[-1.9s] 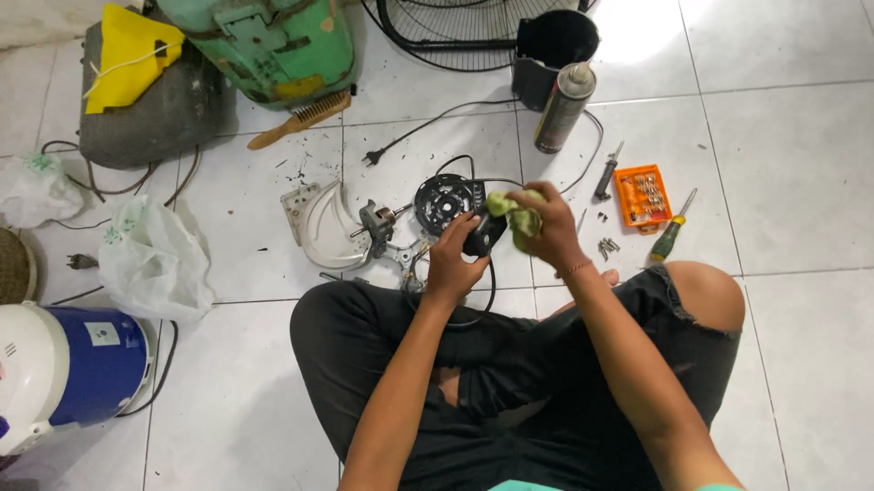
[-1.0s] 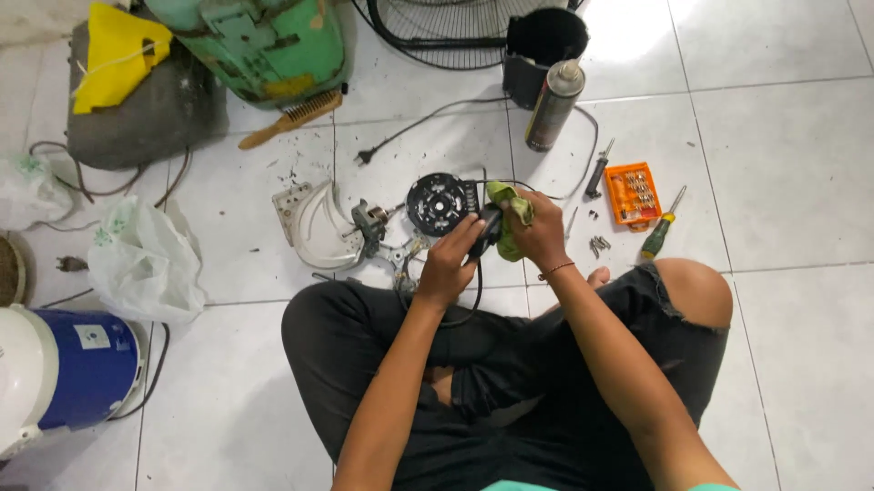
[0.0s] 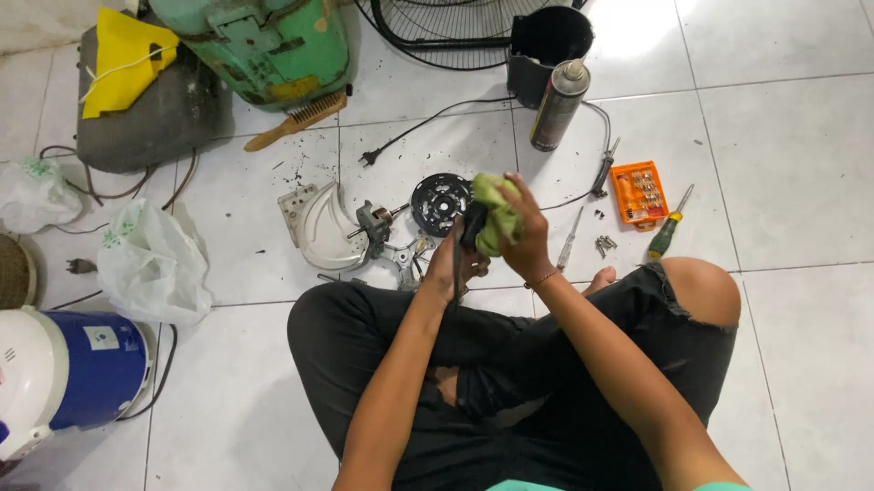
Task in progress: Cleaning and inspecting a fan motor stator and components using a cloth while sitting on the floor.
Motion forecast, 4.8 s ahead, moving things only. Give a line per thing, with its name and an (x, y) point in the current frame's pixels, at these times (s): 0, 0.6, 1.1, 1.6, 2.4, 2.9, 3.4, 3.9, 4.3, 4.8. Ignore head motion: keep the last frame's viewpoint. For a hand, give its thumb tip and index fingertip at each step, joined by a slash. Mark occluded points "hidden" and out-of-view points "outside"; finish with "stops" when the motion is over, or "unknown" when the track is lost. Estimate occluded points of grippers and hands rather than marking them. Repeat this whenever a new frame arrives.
green cleaning cloth: (496, 213) (497, 222) (518, 214) (523, 209) (534, 212) (525, 210) (505, 219) (497, 252) (510, 225) (528, 214)
black fan switch housing with power cord: (472, 226) (465, 207) (469, 211) (475, 215) (496, 233) (493, 235) (480, 234) (442, 211) (495, 241) (445, 209)
left hand: (456, 211)/(482, 234) (427, 211)/(470, 227) (436, 214)/(475, 225) (442, 214)/(478, 231) (476, 241)/(482, 217) (487, 260)/(468, 217) (477, 231)/(480, 215) (425, 208)/(431, 190) (505, 254)/(501, 225) (453, 223)/(438, 189)
right hand: (491, 207)/(494, 183) (491, 226)/(492, 215) (525, 199)/(532, 185) (528, 196)/(541, 173) (510, 204)/(526, 186) (501, 205)/(522, 184) (498, 221)/(497, 183) (493, 246)/(503, 218) (498, 207)/(504, 214) (533, 180)/(526, 163)

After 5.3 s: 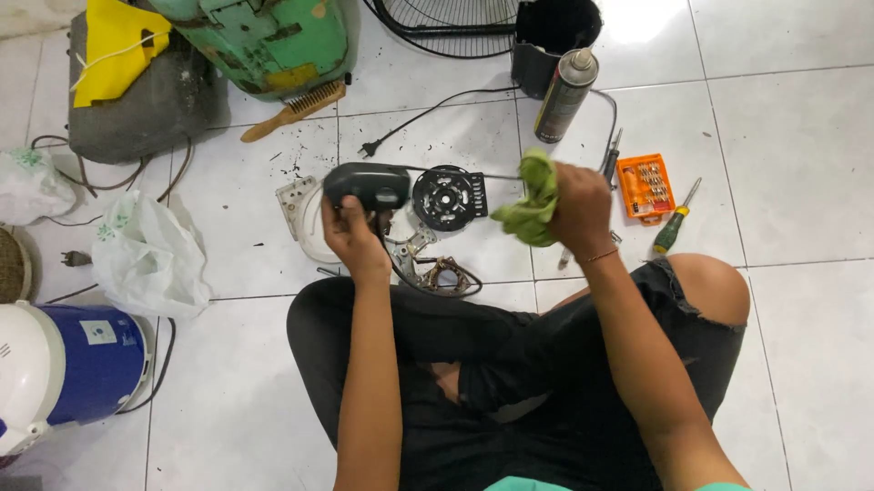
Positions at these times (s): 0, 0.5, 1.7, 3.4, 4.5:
green cleaning cloth: (531, 200) (657, 105) (648, 79) hidden (490, 244)
black fan switch housing with power cord: (366, 187) (456, 211) (467, 233) (432, 241) (452, 230)
left hand: (345, 195)/(329, 182) (468, 235)/(451, 183) (472, 207)/(447, 233) (423, 71)/(426, 112) (439, 202)/(455, 198)
right hand: (527, 190)/(544, 171) (629, 77)/(671, 68) (651, 46)/(656, 40) unknown

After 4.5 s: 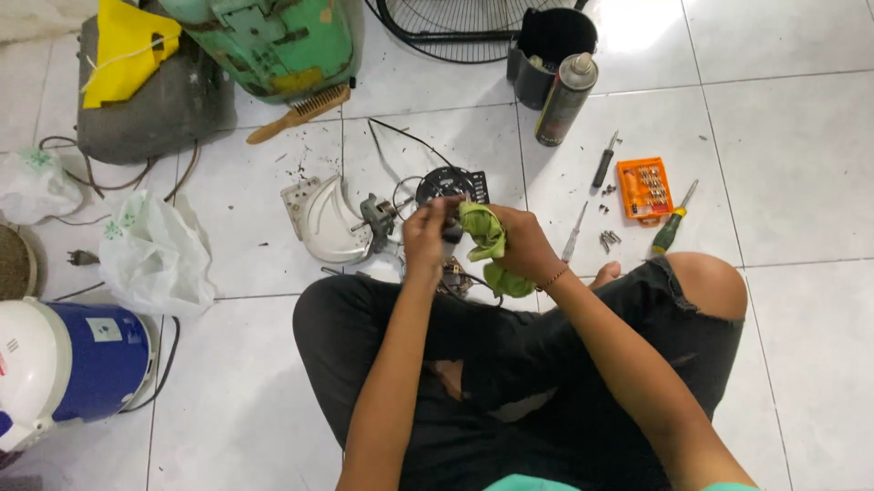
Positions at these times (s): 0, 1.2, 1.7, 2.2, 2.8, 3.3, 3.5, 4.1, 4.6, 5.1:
green cleaning cloth: (488, 241) (497, 250) (511, 246) (519, 241) (502, 233) (488, 240) (502, 246) (488, 230) (488, 235) (501, 235)
left hand: (437, 200)/(453, 197) (454, 222)/(461, 221) (469, 230)/(421, 210) (485, 249)/(483, 240) (498, 248)/(498, 252) (477, 241)/(487, 252) (488, 240)/(490, 243) (480, 253)/(479, 259) (455, 231)/(466, 242) (474, 237)/(475, 230)
right hand: (476, 240)/(479, 224) (483, 246)/(479, 227) (492, 239)/(491, 228) (508, 204)/(523, 204) (505, 200)/(510, 229) (478, 223)/(480, 216) (499, 200)/(503, 207) (477, 230)/(495, 202) (495, 229)/(485, 198) (543, 191)/(508, 185)

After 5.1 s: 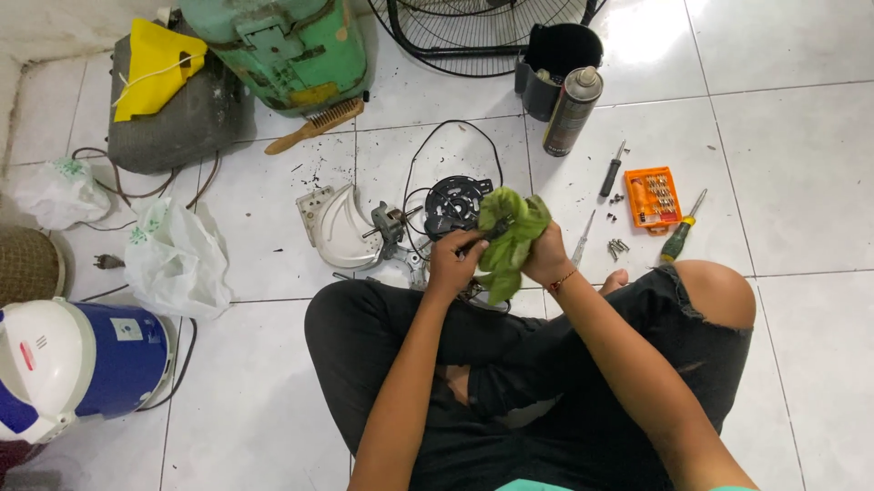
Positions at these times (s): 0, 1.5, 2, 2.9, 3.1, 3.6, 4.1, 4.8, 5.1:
green cleaning cloth: (509, 237) (508, 227) (498, 237) (497, 225) (532, 229) (506, 246) (495, 232) (503, 233) (515, 270)
right hand: (551, 194)/(517, 189) (501, 233)/(500, 194) (483, 244)/(483, 201) (493, 236)/(497, 209) (520, 207)/(533, 185) (488, 240)/(496, 217) (489, 236)/(492, 217) (495, 238)/(495, 227) (500, 235)/(501, 237)

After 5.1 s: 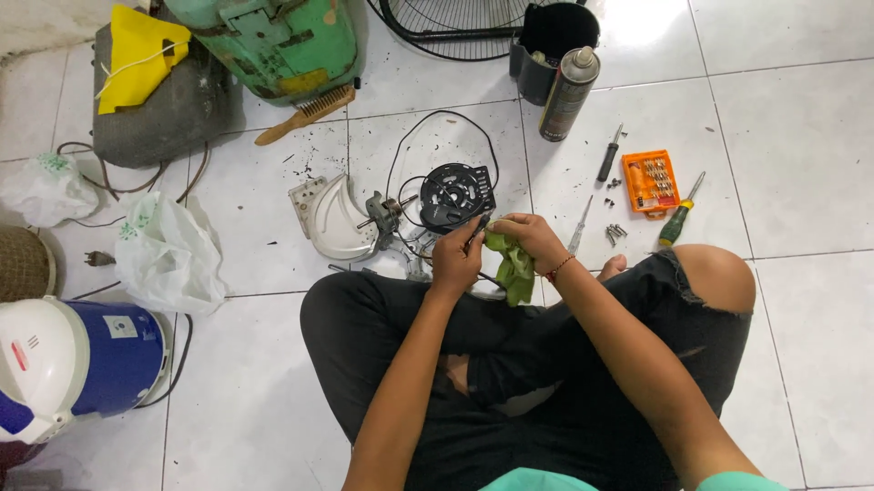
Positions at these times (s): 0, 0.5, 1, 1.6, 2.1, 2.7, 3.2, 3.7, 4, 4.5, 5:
green cleaning cloth: (512, 262) (511, 256) (508, 260) (509, 266) (553, 256) (521, 219) (499, 216) (502, 239) (520, 235) (502, 222) (497, 230)
left hand: (479, 232)/(480, 215) (481, 236)/(480, 220) (480, 232)/(479, 215) (482, 237)/(484, 224) (495, 239)/(497, 227) (476, 231)/(479, 222) (484, 236)/(488, 226) (482, 235)/(488, 233) (501, 240)/(500, 240) (494, 243)/(494, 238) (478, 240)/(484, 250)
right hand: (496, 227)/(498, 228) (495, 230)/(500, 229) (495, 229)/(500, 229) (497, 231)/(503, 229) (504, 238)/(505, 232) (508, 208)/(512, 195) (487, 212)/(498, 192) (506, 207)/(500, 209) (511, 197)/(517, 215) (487, 216)/(507, 228) (507, 210)/(495, 205)

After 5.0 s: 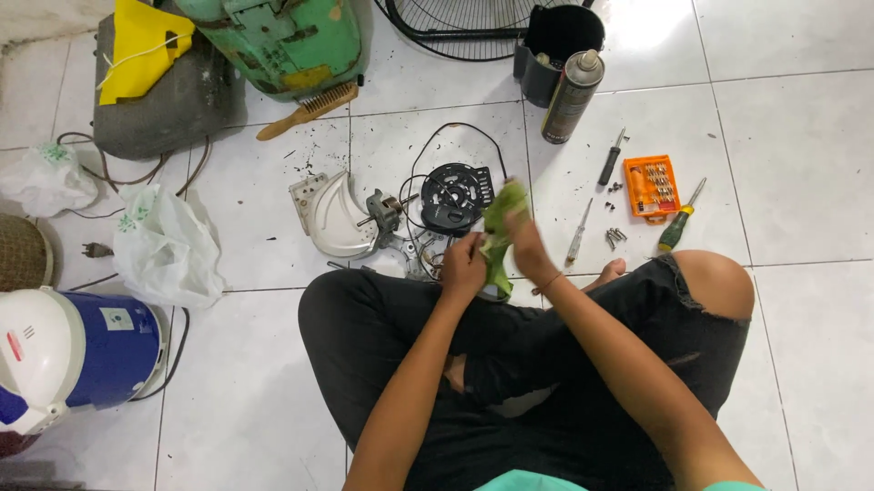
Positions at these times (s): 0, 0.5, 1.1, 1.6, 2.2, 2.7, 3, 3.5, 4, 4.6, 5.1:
green cleaning cloth: (500, 232) (541, 213) (532, 212) (534, 228) (522, 227) (578, 201) (625, 131) (606, 133) (609, 160) stops
black fan switch housing with power cord: (449, 220) (452, 222) (453, 223) (455, 220) (452, 222) (455, 221) (449, 221) (451, 223) (446, 232) (455, 173) (457, 130)
left hand: (481, 241)/(487, 251) (481, 236)/(496, 245) (483, 244)/(495, 238) (488, 250)/(493, 247) (490, 253)/(497, 253) (450, 228)/(458, 223) (448, 233)/(451, 227) (445, 233)/(452, 233) (398, 191)/(411, 197) (391, 196)/(405, 195) (442, 204)/(437, 194)
right hand: (511, 212)/(499, 206) (562, 176)/(563, 169) (516, 198)/(529, 179) (523, 194)/(537, 184) (521, 191)/(512, 205) (597, 152)/(637, 156) (673, 74)/(684, 68) (623, 115)/(645, 107) (464, 230)/(470, 208) (465, 196)/(460, 156) (457, 160)/(462, 104)

